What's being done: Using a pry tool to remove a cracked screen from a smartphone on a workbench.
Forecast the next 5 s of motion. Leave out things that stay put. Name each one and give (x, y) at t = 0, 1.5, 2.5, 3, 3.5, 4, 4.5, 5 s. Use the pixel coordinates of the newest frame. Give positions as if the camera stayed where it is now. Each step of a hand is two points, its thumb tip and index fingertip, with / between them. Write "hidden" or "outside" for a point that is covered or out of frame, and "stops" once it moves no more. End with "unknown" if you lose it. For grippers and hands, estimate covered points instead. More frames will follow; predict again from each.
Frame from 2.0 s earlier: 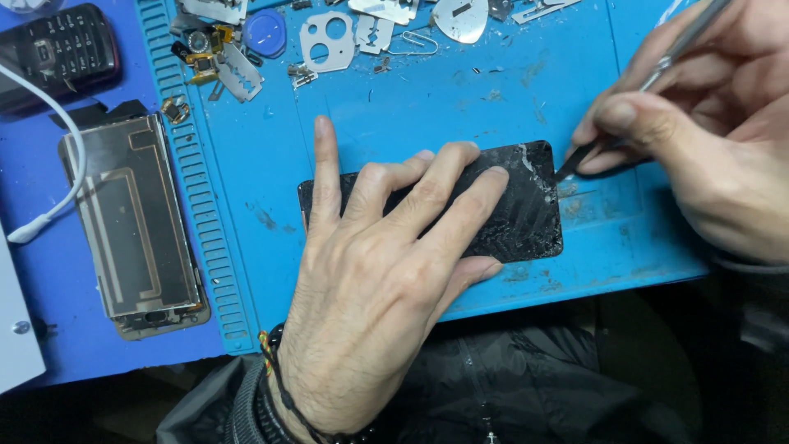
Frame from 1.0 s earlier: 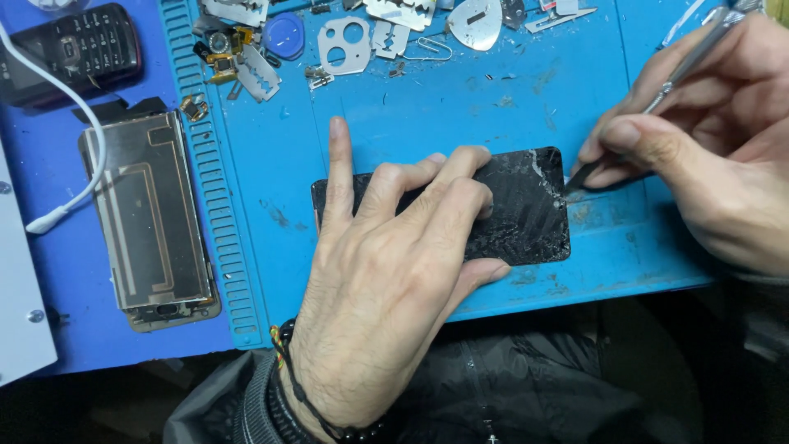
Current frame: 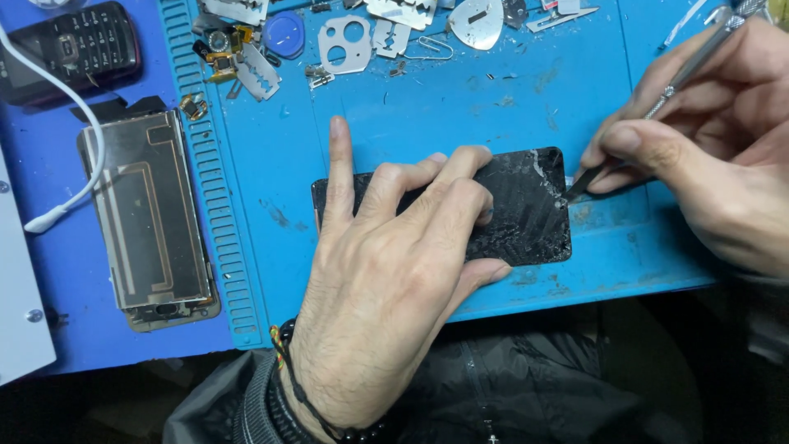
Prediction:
metal pry tool with flat blade: (661, 102) (670, 105) (662, 105) (657, 105) (713, 133) (723, 178) (730, 183) (719, 180)
left hand: (502, 278)/(480, 217) (499, 277)/(476, 216) (497, 280)/(474, 219) (495, 282)/(472, 222) (486, 285)/(465, 218) (472, 270)/(464, 177) (475, 275)/(468, 160) (475, 276)/(472, 161)
right hand: (613, 123)/(639, 90) (612, 131)/(641, 101) (608, 134)/(642, 82) (607, 133)/(635, 86) (668, 136)/(646, 128) (687, 182)/(681, 167) (660, 182)/(661, 176) (653, 183)/(650, 177)

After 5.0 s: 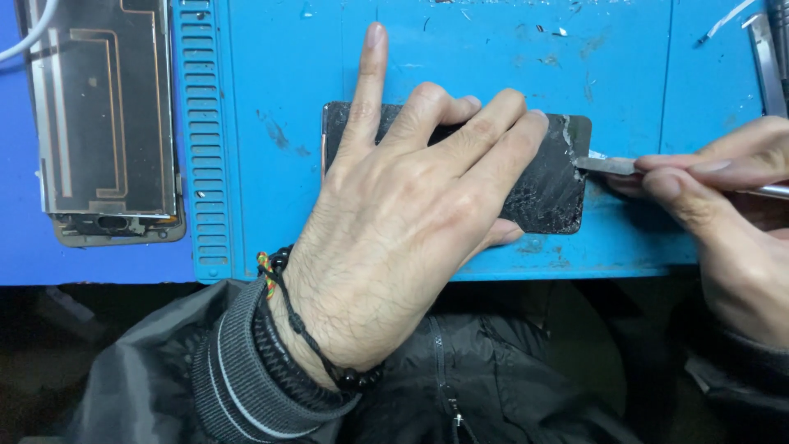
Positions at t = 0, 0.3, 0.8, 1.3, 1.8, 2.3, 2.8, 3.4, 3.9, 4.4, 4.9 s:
metal pry tool with flat blade: (718, 184) (718, 184) (718, 182) (721, 181) (712, 180) (717, 182) (724, 168) (716, 172) (720, 177) (679, 170) (683, 178)
left hand: (502, 239)/(539, 112) (500, 240)/(537, 116) (505, 243)/(536, 116) (508, 243)/(539, 115) (506, 245)/(540, 113) (509, 240)/(541, 114) (508, 237)/(540, 110) (508, 246)/(543, 110) (516, 253)/(561, 104) (575, 252)/(569, 108) (590, 270)/(572, 116)
right hand: (658, 179)/(654, 174) (666, 173)/(666, 181) (661, 177)/(679, 186) (671, 181)/(657, 174) (656, 176)/(655, 183) (666, 179)/(693, 184) (680, 168)/(660, 162) (666, 169)/(686, 166) (643, 181)/(695, 190) (611, 172)/(648, 179) (611, 177)/(649, 182)

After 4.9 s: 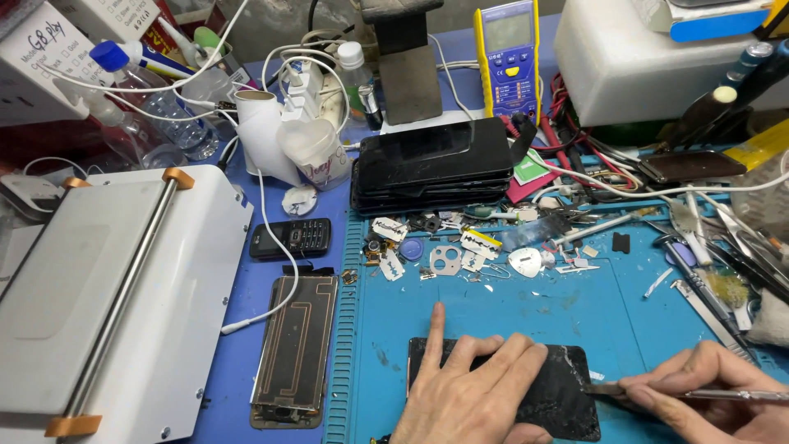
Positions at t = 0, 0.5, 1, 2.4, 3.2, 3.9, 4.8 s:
metal pry tool with flat blade: (698, 393) (702, 395) (699, 381) (717, 369) (716, 363) (705, 362) (673, 371)
left hand: (559, 440)/(541, 350) (557, 440)/(541, 351) (559, 432)/(538, 346) (526, 416)/(514, 340) (510, 387)/(512, 347) (522, 393)/(517, 343) (508, 372)/(525, 345)
right hand: (638, 393)/(669, 397) (641, 393)/(671, 403) (645, 386)/(673, 389) (690, 372)/(674, 378) (701, 364)/(690, 366) (689, 364)/(679, 364) (623, 371)/(653, 376)

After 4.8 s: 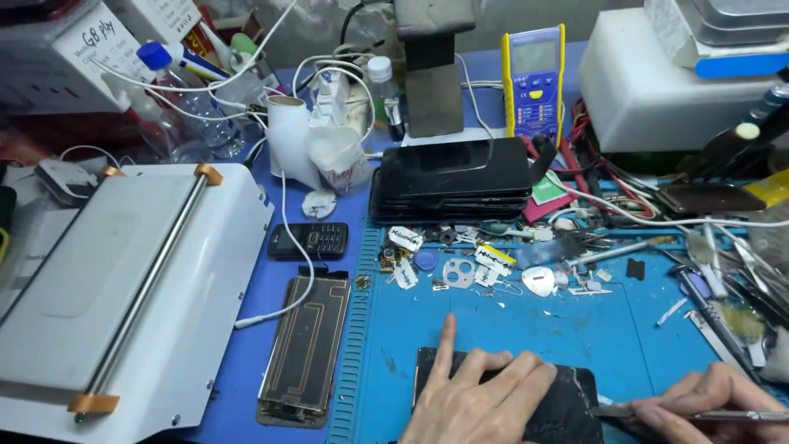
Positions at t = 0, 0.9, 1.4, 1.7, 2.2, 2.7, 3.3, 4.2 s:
metal pry tool with flat blade: (705, 414) (719, 421) (726, 423) (726, 424) (738, 406) (710, 408) (715, 409) (726, 409)
left hand: (531, 399)/(551, 372) outside/(561, 371) outside/(564, 372) outside/(564, 371) outside/(551, 355) outside/(537, 361) (542, 440)/(537, 357) (540, 440)/(534, 356)
right hand: (648, 407)/(682, 416) (654, 411)/(686, 427) (658, 415)/(693, 429) (658, 419)/(688, 431) (671, 411)/(705, 418) (666, 406)/(695, 396) (670, 403)/(673, 410) (693, 402)/(687, 414)

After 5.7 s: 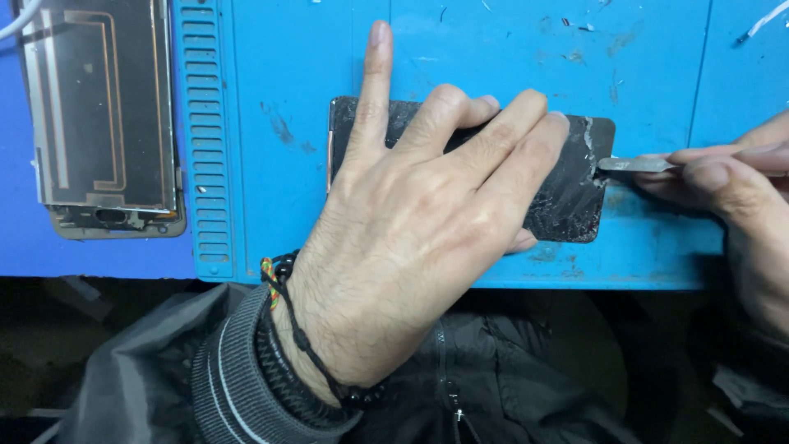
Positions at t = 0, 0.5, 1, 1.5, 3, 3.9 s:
metal pry tool with flat blade: (740, 163) (739, 168) (738, 177) (731, 180) (740, 190) (765, 165)
left hand: (520, 240)/(557, 111) (521, 240)/(557, 112) (521, 239)/(556, 118) (519, 244)/(555, 117) (529, 250)/(581, 117) (545, 250)/(593, 119)
right hand: (705, 167)/(677, 163) (704, 170)/(687, 168) (701, 175)/(684, 170) (693, 175)/(671, 173) (671, 185)/(662, 179) (714, 169)/(695, 164)

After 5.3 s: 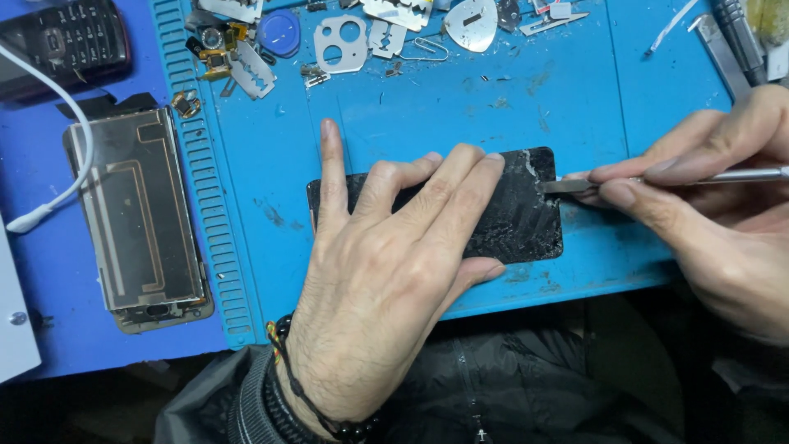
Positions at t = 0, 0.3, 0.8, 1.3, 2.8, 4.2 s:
right hand: (619, 183)/(671, 153) (624, 180)/(660, 160) (624, 182)/(663, 155) (624, 181)/(664, 160) (618, 185)/(631, 191) (617, 188)/(649, 179)

